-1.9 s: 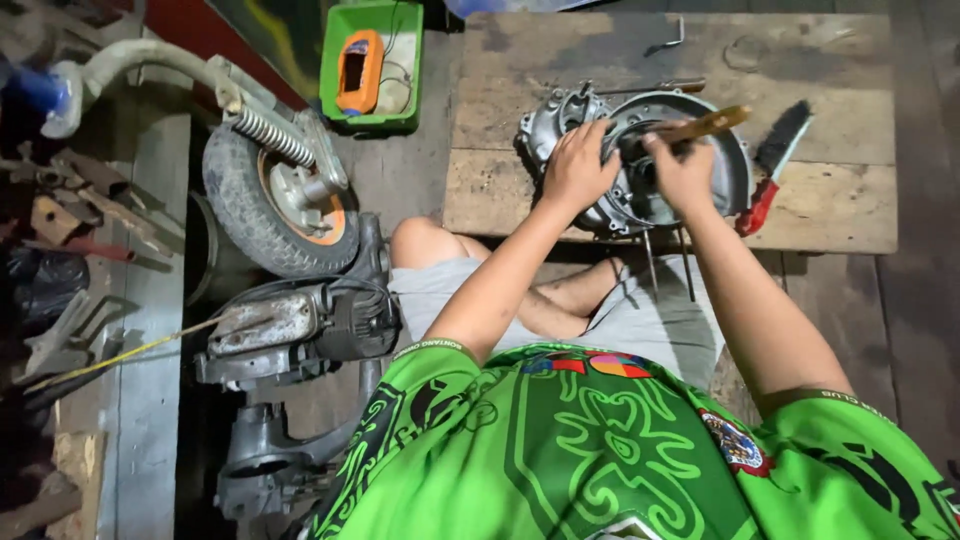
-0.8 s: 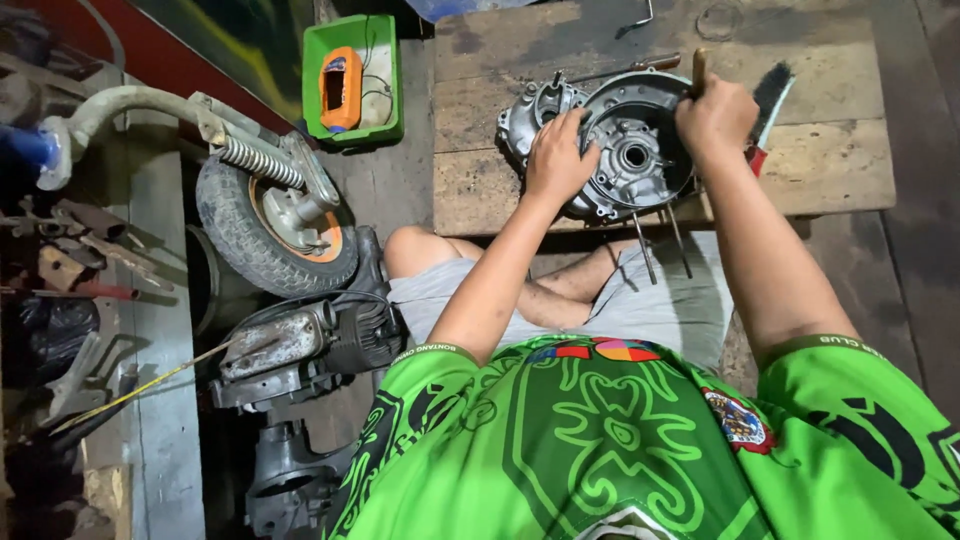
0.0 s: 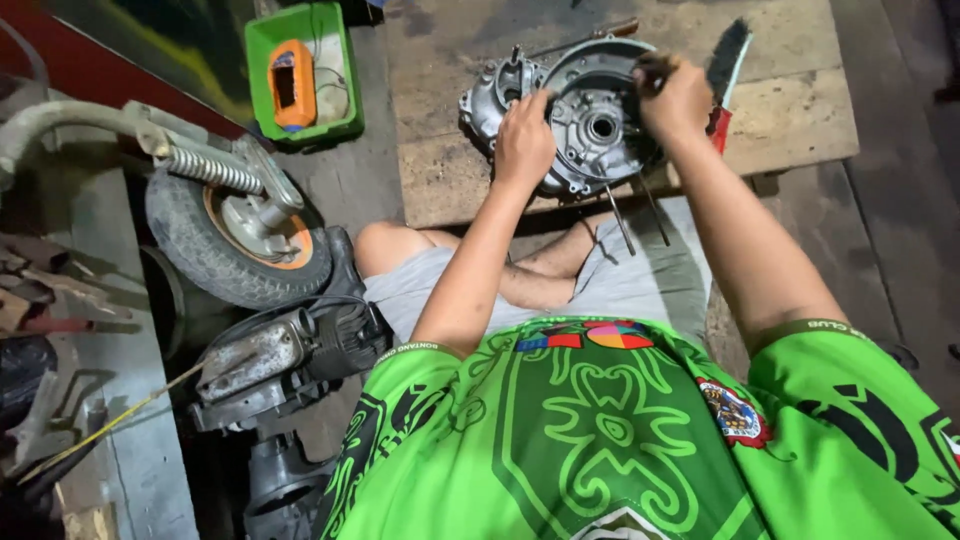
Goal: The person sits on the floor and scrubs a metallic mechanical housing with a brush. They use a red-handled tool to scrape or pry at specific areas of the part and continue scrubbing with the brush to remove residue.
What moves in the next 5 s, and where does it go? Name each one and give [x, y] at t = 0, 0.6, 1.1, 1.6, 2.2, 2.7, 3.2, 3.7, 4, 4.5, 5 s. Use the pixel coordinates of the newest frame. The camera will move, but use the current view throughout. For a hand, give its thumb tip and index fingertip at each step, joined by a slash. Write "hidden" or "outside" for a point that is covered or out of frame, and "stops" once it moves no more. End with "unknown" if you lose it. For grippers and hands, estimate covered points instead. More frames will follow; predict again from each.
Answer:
wooden-handled paintbrush: [653, 71] [630, 47] [665, 69] [629, 112] [534, 102] [510, 99] [502, 94] [508, 95] [509, 97] [511, 123] [488, 127]
red-handled wire brush: [727, 87] [727, 87] [727, 87] [727, 87] [728, 88] [721, 102] [671, 134] [646, 109] [605, 136] [587, 132] [580, 98]
left hand: [532, 120]/[550, 90] [531, 115]/[543, 87] [536, 124]/[553, 92] [556, 117]/[558, 103] [565, 115]/[553, 106] [544, 117]/[541, 107] [537, 123]/[532, 113] [538, 126]/[528, 131] [538, 126]/[527, 132] [539, 132]/[534, 116] [526, 139]/[526, 120]
right hand: [638, 76]/[648, 65] [600, 53]/[636, 39] [666, 85]/[677, 83] [602, 109]/[606, 96] [712, 95]/[752, 77] [711, 118]/[738, 125] [673, 138]/[681, 128] [653, 149]/[660, 105] [636, 152]/[604, 127] [594, 141]/[574, 97] [577, 124]/[575, 95]

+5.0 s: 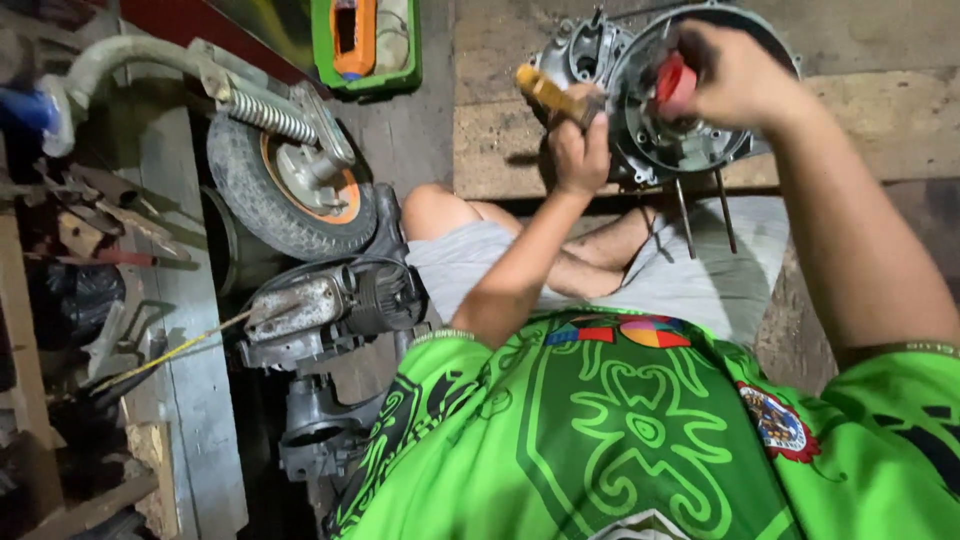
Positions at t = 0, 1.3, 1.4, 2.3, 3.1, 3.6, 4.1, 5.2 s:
wooden-handled paintbrush: [558, 99] [582, 92] [578, 88] [587, 100] stops
red-handled wire brush: [670, 78] [617, 133] [641, 99] [651, 79] [617, 115] [626, 99] [656, 72] [632, 95]
left hand: [598, 117]/[601, 94] [587, 121]/[583, 118] [581, 121]/[579, 111] [597, 138]/[581, 113] [597, 139]/[582, 114] [593, 143]/[581, 116] [591, 143]/[579, 118] [587, 143]/[572, 112]
right hand: [660, 107]/[664, 73] [596, 150]/[618, 140] [618, 108]/[631, 96] [635, 86]/[644, 59] [602, 140]/[611, 120] [602, 117]/[614, 105] [628, 90]/[643, 67] [612, 116]/[620, 90]

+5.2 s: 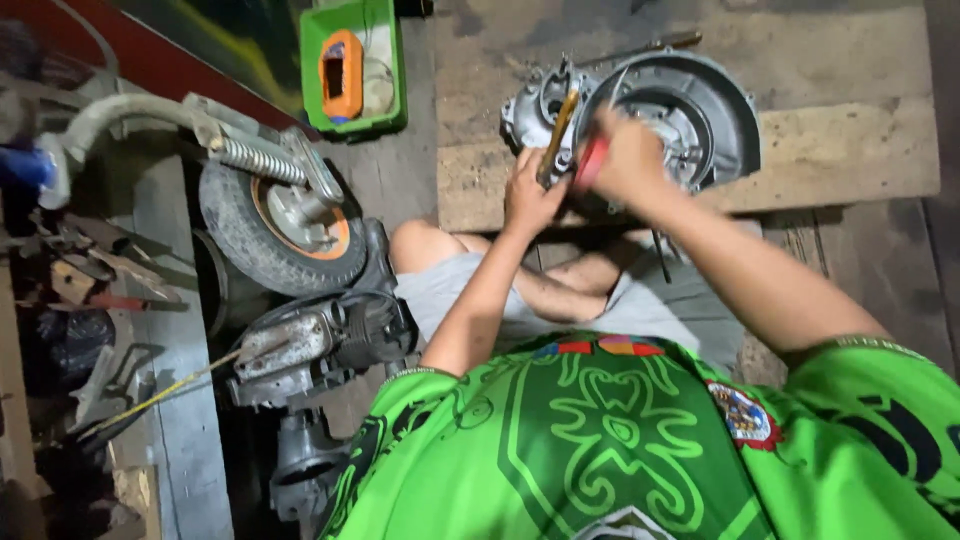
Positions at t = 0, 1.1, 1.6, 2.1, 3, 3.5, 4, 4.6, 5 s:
wooden-handled paintbrush: [558, 133] [557, 134] [556, 134] [549, 138] [558, 141] [564, 141] [565, 142] [558, 129] [521, 111]
red-handled wire brush: [602, 135] hidden [595, 37] [586, 49] [597, 48] [568, 87] [592, 64] [675, 159] [685, 181]
left hand: [566, 177]/[551, 149] [572, 173]/[556, 151] [571, 176]/[555, 155] [567, 171]/[550, 156] [575, 174]/[560, 158] [581, 176]/[561, 156] [580, 176]/[562, 157] [576, 172]/[564, 152] [536, 127]/[528, 114]

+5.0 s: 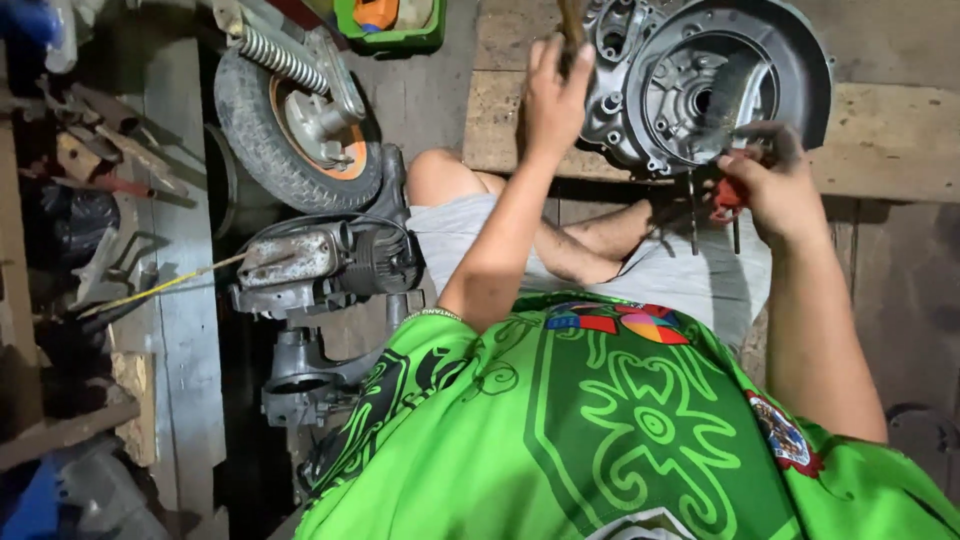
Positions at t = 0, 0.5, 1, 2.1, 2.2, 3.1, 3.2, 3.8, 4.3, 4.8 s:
wooden-handled paintbrush: [573, 30] [569, 50] [619, 52] [711, 25] [715, 8] [642, 59] [652, 42] [647, 67] [664, 42] [660, 53]
red-handled wire brush: [739, 138] [698, 119] [748, 77] hidden hidden [751, 96] stops
left hand: [587, 51]/[579, 36] [585, 87]/[577, 79] [604, 104]/[602, 65] [606, 116]/[607, 93] [607, 115]/[610, 94] [609, 118]/[612, 97] [608, 119]/[606, 102] [609, 121]/[607, 103] [607, 122]/[608, 101] [606, 120]/[612, 94]
right hand: [727, 159]/[748, 133] [693, 142]/[707, 95] [755, 100]/[758, 70] [687, 31]/[699, 9] [685, 11]/outside [633, 59]/[625, 33] [644, 37]/[636, 17] [658, 78]/[625, 52] [652, 35]/[644, 7] [658, 46]/[643, 17]

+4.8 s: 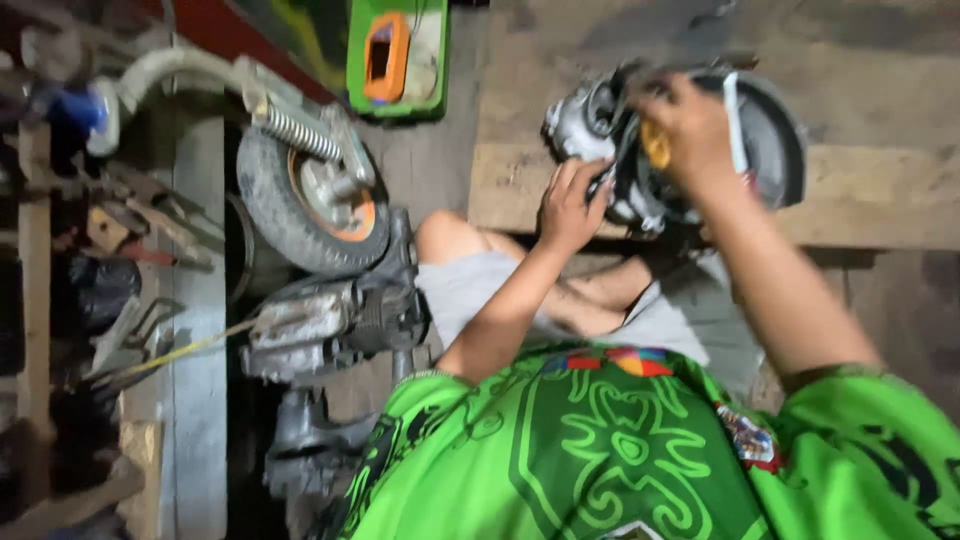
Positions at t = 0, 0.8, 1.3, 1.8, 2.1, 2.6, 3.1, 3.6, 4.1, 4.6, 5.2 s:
wooden-handled paintbrush: [650, 123] [650, 87] [662, 91] [648, 104] [654, 94] [649, 99] [631, 104] [638, 98] [652, 107] [636, 104] [637, 102]
left hand: [605, 182]/[609, 160] [607, 184]/[607, 166] [606, 171]/[603, 162] [605, 174]/[602, 166] [601, 170]/[594, 169] stops
right hand: [646, 116]/[632, 94] [623, 98]/[637, 94] [623, 90]/[648, 75] [618, 103]/[636, 87] [619, 99]/[632, 88] [614, 104]/[637, 91] [606, 99]/[611, 99] [607, 104]/[627, 86] [620, 105]/[634, 90] [604, 102]/[620, 91] [606, 105]/[624, 85]

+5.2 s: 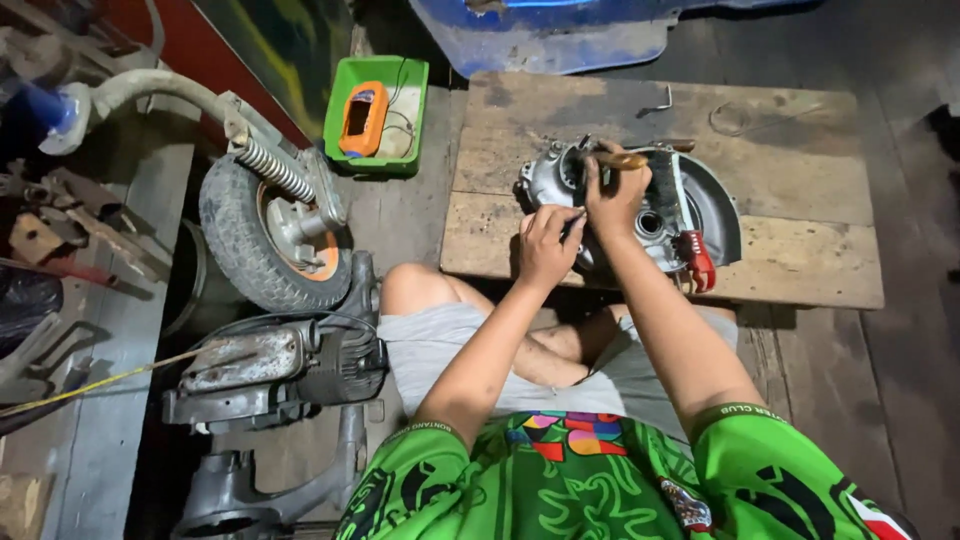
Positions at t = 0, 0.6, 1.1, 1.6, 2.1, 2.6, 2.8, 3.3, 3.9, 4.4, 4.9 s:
wooden-handled paintbrush: [614, 159] [613, 159] [611, 161] [602, 170] [616, 163] [616, 162] [598, 174] [612, 163] [612, 164] [600, 163] [613, 164]

